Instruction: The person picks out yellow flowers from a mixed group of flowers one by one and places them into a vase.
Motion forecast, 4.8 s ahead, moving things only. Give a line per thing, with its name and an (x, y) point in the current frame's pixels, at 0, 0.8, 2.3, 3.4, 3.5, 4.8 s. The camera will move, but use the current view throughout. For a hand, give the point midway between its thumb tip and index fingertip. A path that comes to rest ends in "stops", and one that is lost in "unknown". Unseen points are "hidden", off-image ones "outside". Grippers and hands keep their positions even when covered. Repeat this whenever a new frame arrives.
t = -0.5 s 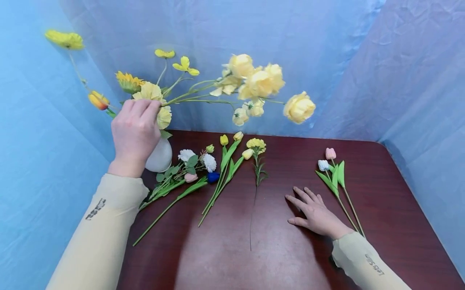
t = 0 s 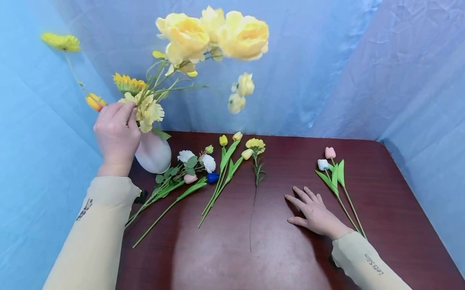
yellow peony spray: (193, 58) (159, 49) (166, 66) stops
yellow carnation: (257, 172) (257, 172) (257, 172) (257, 172) (258, 171) (256, 147)
left hand: (138, 103) (138, 116) (224, 166) (256, 185) (255, 185) (208, 135)

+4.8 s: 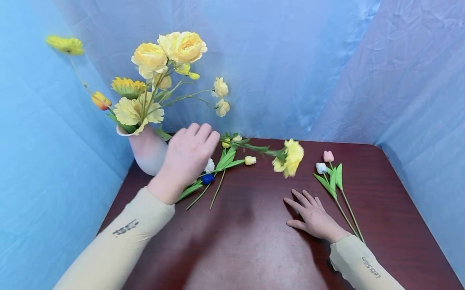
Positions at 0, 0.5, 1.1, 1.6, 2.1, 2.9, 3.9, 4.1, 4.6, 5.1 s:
yellow carnation: (256, 149) (239, 157) (218, 130) (169, 80) (141, 106) (127, 115) stops
pale yellow tulip with two leaves: (225, 167) (225, 167) (225, 167) (225, 167) (225, 167) (225, 167) (226, 168) (228, 170) (229, 162) (207, 136)
left hand: (209, 137) (188, 136) (172, 126) (144, 107) (137, 123) (176, 161) (210, 178) (212, 178) (213, 163) (186, 140)

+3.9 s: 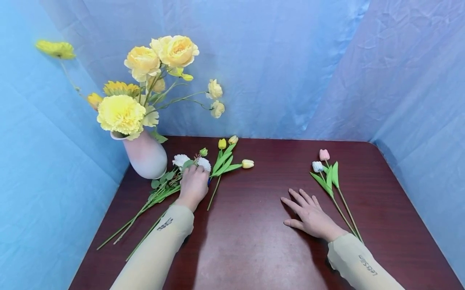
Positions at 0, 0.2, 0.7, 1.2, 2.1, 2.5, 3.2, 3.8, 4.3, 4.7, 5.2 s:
pale yellow tulip with two leaves: (222, 171) (224, 173) (226, 167) (205, 147) (170, 139) (118, 153) (49, 126) (56, 107) (57, 107) (58, 121) (59, 133)
left hand: (206, 179) (209, 180) (209, 165) (182, 143) (149, 134) (126, 139) (93, 126) (100, 127) (102, 136) (108, 134) (93, 123)

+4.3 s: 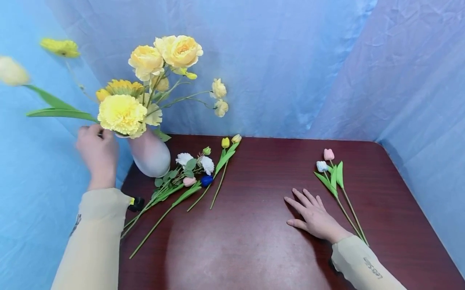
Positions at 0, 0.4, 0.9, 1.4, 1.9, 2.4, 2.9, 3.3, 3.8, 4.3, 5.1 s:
pale yellow tulip with two leaves: (62, 107) (63, 120) (64, 132) (86, 111) (91, 114) stops
bright yellow tulip: (219, 164) (219, 164) (219, 164) (219, 164) (219, 164) (219, 164) (219, 164) (223, 166) (235, 159) (197, 150) (175, 152)
left hand: (106, 135) (112, 133) (98, 123) (114, 134) (150, 156) (219, 174) (218, 176) (218, 177) (222, 168) (186, 151) (157, 147)

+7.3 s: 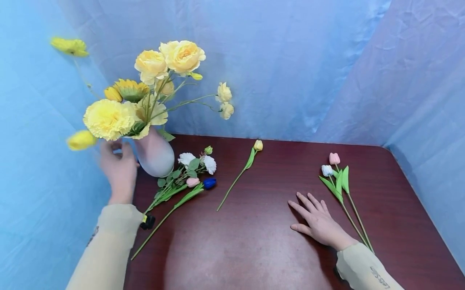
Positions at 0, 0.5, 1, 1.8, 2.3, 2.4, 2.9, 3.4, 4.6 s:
pale yellow tulip with one leaf: (243, 171) (243, 171) (243, 169) (245, 171) (230, 158) (225, 154) (203, 134) (191, 123) (124, 86)
left hand: (130, 141) (210, 169) (241, 175) (240, 176) unknown

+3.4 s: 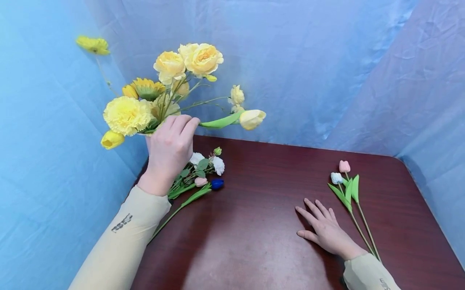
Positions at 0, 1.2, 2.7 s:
pale yellow tulip with one leaf: (207, 124) (142, 86) (99, 83)
left hand: (193, 121) (145, 100) (125, 104)

